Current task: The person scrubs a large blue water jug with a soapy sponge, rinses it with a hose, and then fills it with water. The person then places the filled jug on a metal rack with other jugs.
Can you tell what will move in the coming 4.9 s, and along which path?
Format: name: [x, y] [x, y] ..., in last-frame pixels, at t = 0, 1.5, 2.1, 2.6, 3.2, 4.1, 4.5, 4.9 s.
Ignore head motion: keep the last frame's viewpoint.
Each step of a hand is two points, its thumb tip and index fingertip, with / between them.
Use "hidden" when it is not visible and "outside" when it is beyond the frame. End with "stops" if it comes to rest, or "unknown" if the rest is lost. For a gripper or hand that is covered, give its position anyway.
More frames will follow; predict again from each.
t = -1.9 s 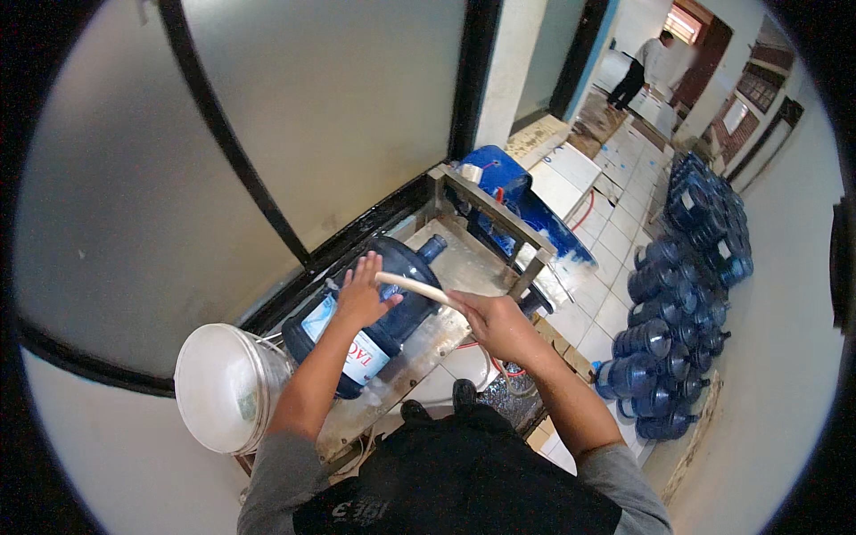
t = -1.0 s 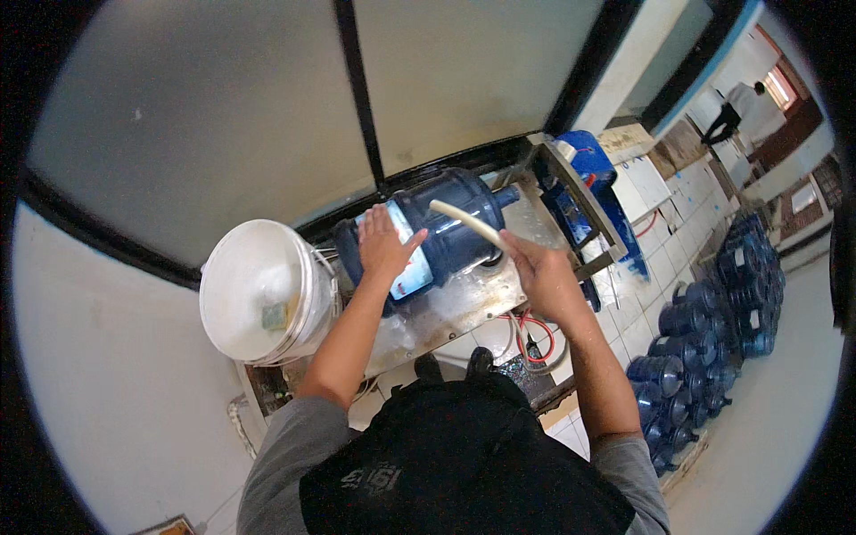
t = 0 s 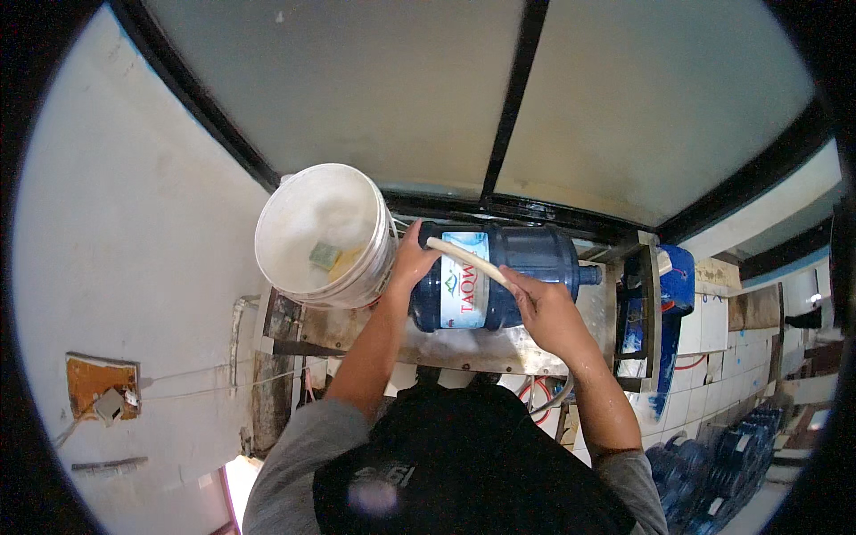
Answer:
large blue water jug: [495, 277] [514, 279] [516, 273] [508, 259] [493, 266] [514, 266] stops
cream water hose: [487, 269] [492, 322] [543, 312] [630, 319] [612, 307] [565, 283] [557, 259] [501, 284]
left hand: [443, 245]/[421, 219] [450, 316]/[440, 279] [471, 261]/[438, 245] [456, 234]/[428, 213] [405, 262]/[400, 267] [468, 235]/[457, 218] [465, 248]/[445, 225] [466, 260]/[434, 227]
right hand: [518, 290]/[505, 268] [518, 364]/[516, 341] [566, 355]/[564, 331] [642, 351]/[642, 335] [627, 338]/[625, 323] [588, 313]/[583, 290] [571, 289]/[566, 272] [525, 314]/[522, 297]

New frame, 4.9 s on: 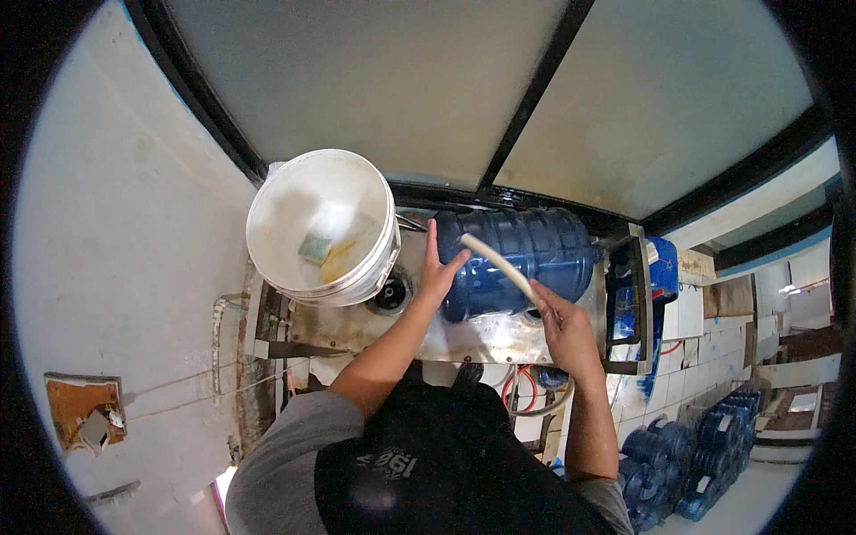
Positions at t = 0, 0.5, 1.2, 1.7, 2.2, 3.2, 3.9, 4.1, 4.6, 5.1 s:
large blue water jug: [514, 261] [517, 255] [532, 262] [537, 264] [530, 263] [470, 263] [489, 268] [493, 261] [498, 276] [508, 258]
cream water hose: [514, 276] [514, 313] [527, 285] [582, 290] [636, 294] [593, 296] [555, 288] [525, 283] [499, 302] [514, 321]
left hand: [468, 253]/[433, 220] [436, 242]/[452, 242] [480, 307]/[451, 274] [508, 238]/[465, 220] [494, 237]/[472, 237] [413, 276]/[390, 255] [421, 257]/[402, 237] [443, 251]/[423, 223] [454, 290]/[417, 260] [422, 276]/[428, 271]
right hand: [540, 304]/[534, 288] [541, 344]/[537, 324] [550, 321]/[546, 295] [600, 321]/[596, 302] [645, 321]/[645, 307] [607, 327]/[605, 308] [573, 322]/[570, 299] [549, 319]/[545, 294] [523, 340]/[519, 314] [542, 359]/[538, 339]

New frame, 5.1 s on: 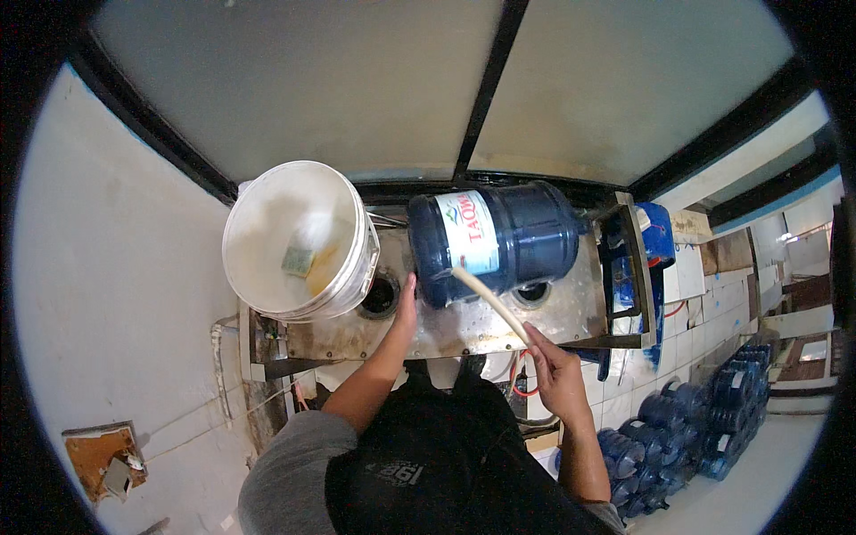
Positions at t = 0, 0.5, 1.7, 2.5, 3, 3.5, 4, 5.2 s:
large blue water jug: [495, 242] [486, 224] [486, 224] [486, 224] [486, 224] [487, 221] [493, 246] [456, 244]
cream water hose: [504, 312] [563, 275] [588, 331] [593, 324] [582, 277] [567, 229] [553, 268] [645, 307]
left hand: [409, 273]/[414, 266] [526, 271]/[517, 260] [603, 287]/[601, 311] [599, 277]/[601, 298] [551, 221]/[562, 234] [440, 183]/[420, 173] [454, 261]/[405, 227] [553, 261]/[552, 233]
right hand: [538, 348]/[533, 327] [576, 308]/[571, 306] [563, 235]/[553, 240] [557, 240]/[548, 247] [596, 287]/[585, 272] [605, 276]/[603, 250] [592, 324]/[593, 295] [664, 357]/[664, 341]

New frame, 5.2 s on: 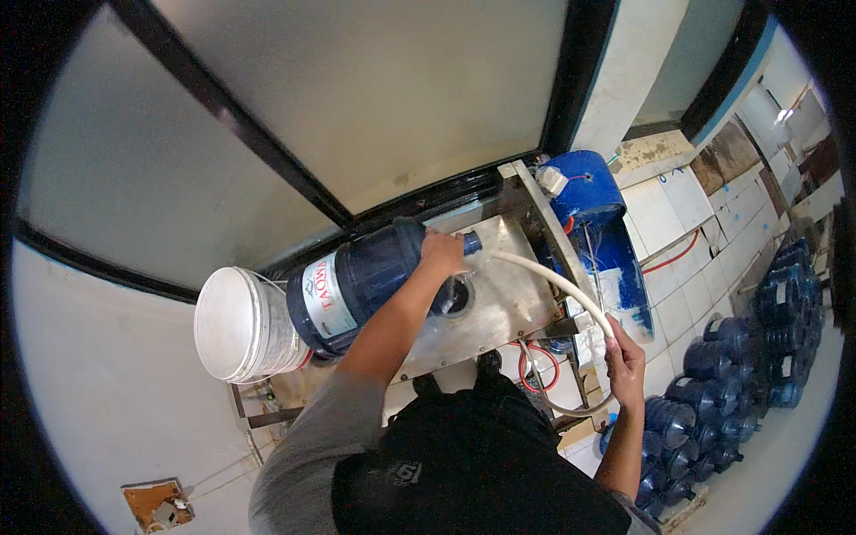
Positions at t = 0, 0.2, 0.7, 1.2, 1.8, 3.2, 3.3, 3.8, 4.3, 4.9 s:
large blue water jug: [368, 284] [358, 278] [385, 263] [364, 258] [356, 269] [360, 261] [361, 268] [353, 299] stops
cream water hose: [564, 285] [566, 282] [582, 254] [512, 274] [437, 307] [532, 288] [544, 295] [544, 346] [517, 390] [511, 394]
left hand: [462, 266]/[455, 237] [464, 265]/[456, 246] [483, 258]/[478, 232] [365, 235]/[333, 202] [346, 232]/[310, 210] [386, 255]/[372, 216] [397, 273]/[391, 231] [418, 336]/[426, 296] [427, 352]/[437, 319] [427, 360]/[435, 327]
right hand: [609, 338]/[608, 316] [614, 340]/[612, 316] [650, 326]/[644, 303] [607, 353]/[601, 321] [526, 400]/[533, 363] [613, 402]/[623, 361] [623, 409]/[634, 368] [611, 438]/[623, 403] [560, 465]/[574, 435] [554, 464]/[565, 436]

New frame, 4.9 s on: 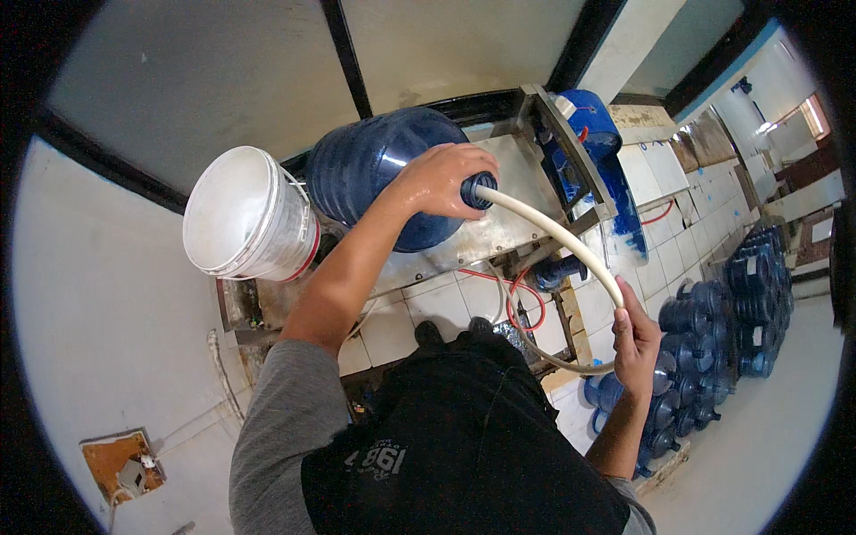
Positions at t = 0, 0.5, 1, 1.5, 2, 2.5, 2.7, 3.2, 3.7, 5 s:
large blue water jug: [389, 177] [401, 175] [412, 173] [412, 171] [396, 157] [385, 150] [385, 137] [382, 127] [395, 130] [597, 395]
cream water hose: [568, 239] [575, 221] [568, 212] [571, 208] [551, 195] [575, 198] [627, 187] [536, 153] [522, 162] [563, 255]
left hand: [479, 214]/[490, 179] [486, 202]/[487, 171] [489, 194]/[489, 165] [492, 187]/[489, 157] [485, 162]/[481, 134] [492, 153]/[486, 124] [487, 129]/[477, 101] [478, 117]/[468, 91] [484, 136]/[476, 105] [616, 312]/[603, 298]
right hand: [618, 309]/[621, 282] [631, 285]/[631, 257] [630, 267]/[624, 242] [622, 261]/[622, 228] [569, 262]/[583, 227] [608, 280]/[615, 260] [655, 300]/[663, 283] [545, 166]/[546, 152] [484, 158]/[482, 138] [586, 449]/[578, 437]

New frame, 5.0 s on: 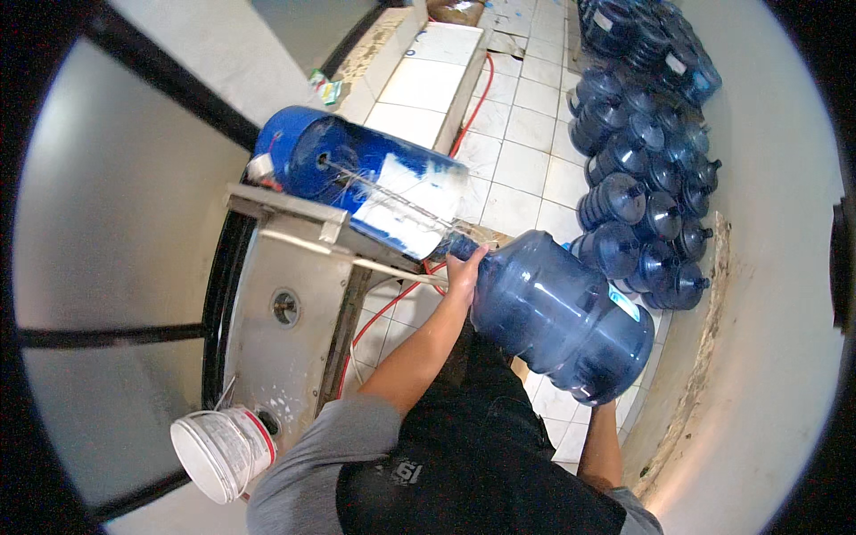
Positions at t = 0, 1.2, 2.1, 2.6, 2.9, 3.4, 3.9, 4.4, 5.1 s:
large blue water jug: [559, 316] [439, 215] [412, 214] [402, 200] [399, 192] [400, 198] [405, 203] stops
left hand: [485, 246]/[468, 241] [415, 164]/[387, 158] [265, 166]/[273, 146] [378, 144]/[372, 132] [376, 140]/[370, 134] [383, 153]/[378, 144] [386, 151]/[381, 144] [392, 149]/[381, 144] [395, 149]/[383, 146]
right hand: [608, 353]/[591, 350] [494, 237]/[474, 234] [477, 267]/[461, 275] [483, 251]/[466, 258] [502, 224]/[485, 228] [472, 198]/[478, 205] [476, 185]/[472, 198] [463, 274]/[483, 251] [479, 253]/[487, 249]

